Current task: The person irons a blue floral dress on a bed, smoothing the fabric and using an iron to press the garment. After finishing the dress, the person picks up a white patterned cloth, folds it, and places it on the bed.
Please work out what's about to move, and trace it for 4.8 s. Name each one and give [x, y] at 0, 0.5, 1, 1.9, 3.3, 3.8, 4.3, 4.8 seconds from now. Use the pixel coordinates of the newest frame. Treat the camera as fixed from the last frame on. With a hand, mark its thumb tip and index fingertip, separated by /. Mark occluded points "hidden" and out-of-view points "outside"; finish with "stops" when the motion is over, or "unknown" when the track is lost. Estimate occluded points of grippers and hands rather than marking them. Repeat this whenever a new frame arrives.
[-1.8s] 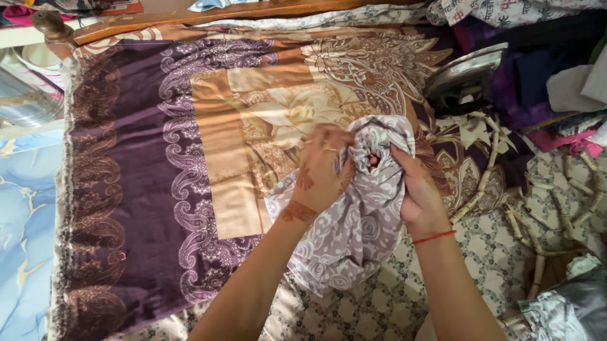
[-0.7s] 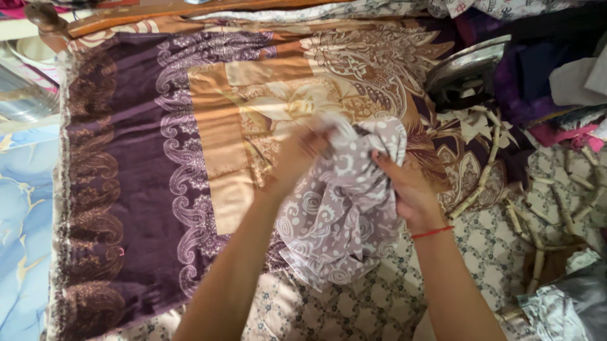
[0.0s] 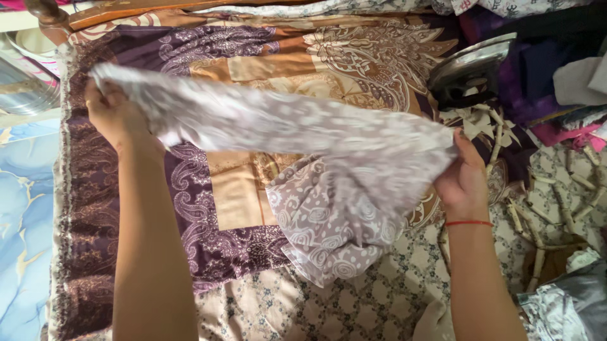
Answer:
mauve and white floral garment: [327, 166] [322, 193] [313, 165] [321, 185] [329, 189] [322, 188] [332, 190] [323, 175]
left hand: [115, 77]/[110, 73] [317, 188]/[321, 153] [227, 97]/[228, 77] [337, 91]/[334, 98] [325, 129]/[324, 110] [311, 137]/[308, 111] [332, 160]/[325, 136] [370, 189]/[363, 151]
right hand: [455, 131]/[445, 126] [374, 186]/[364, 167] [405, 152]/[400, 140] [393, 126]/[392, 117] [373, 153]/[371, 134] [350, 157]/[357, 133] [372, 152]/[371, 133] [389, 136]/[384, 123]

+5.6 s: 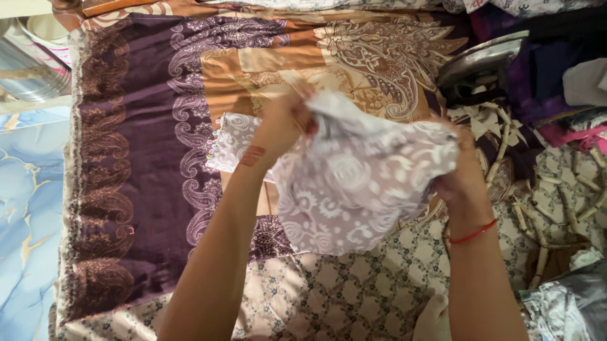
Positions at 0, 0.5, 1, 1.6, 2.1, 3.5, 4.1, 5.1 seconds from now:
mauve and white floral garment: [346, 175] [330, 185] [334, 189] [338, 186] [333, 187] [337, 187] [342, 188] [343, 190]
left hand: [315, 113]/[321, 109] [379, 173]/[362, 133] [370, 153]/[369, 137] [348, 148]/[341, 130] [324, 144]/[322, 130] [345, 158]/[345, 136] [356, 156]/[349, 135] [343, 152]/[335, 136]
right hand: [427, 132]/[422, 121] [380, 159]/[386, 139] [383, 153]/[387, 136] [370, 156]/[375, 133] [343, 171]/[351, 151] [364, 158]/[372, 141] [369, 154]/[375, 137] [370, 161]/[373, 139]

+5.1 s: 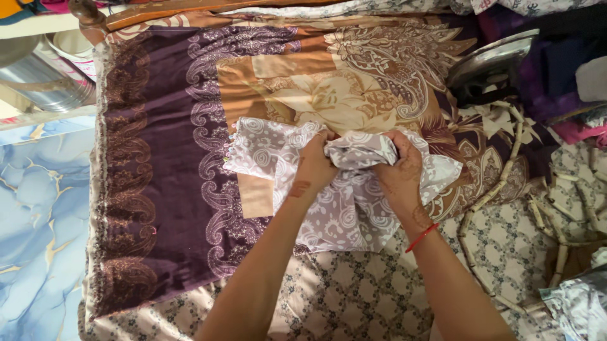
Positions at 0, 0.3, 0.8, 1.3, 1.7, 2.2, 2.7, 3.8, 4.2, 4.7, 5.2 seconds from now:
left hand: [344, 150]/[336, 134] [357, 153]/[352, 135] [332, 137]/[326, 122] [344, 157]/[348, 151] [336, 145]/[333, 143] [327, 127]/[330, 128] [319, 152]/[321, 124] [310, 131]/[311, 111] [327, 125]/[337, 107] [325, 134]/[328, 126] [339, 165]/[343, 126]
right hand: [372, 158]/[374, 136] [366, 154]/[372, 136] [355, 163]/[358, 141] [378, 152]/[374, 134] [391, 135]/[368, 131] [397, 129]/[373, 129] [432, 121]/[409, 115] [399, 125]/[397, 123] [353, 143]/[359, 135] [378, 132]/[385, 129] [354, 164]/[355, 151]

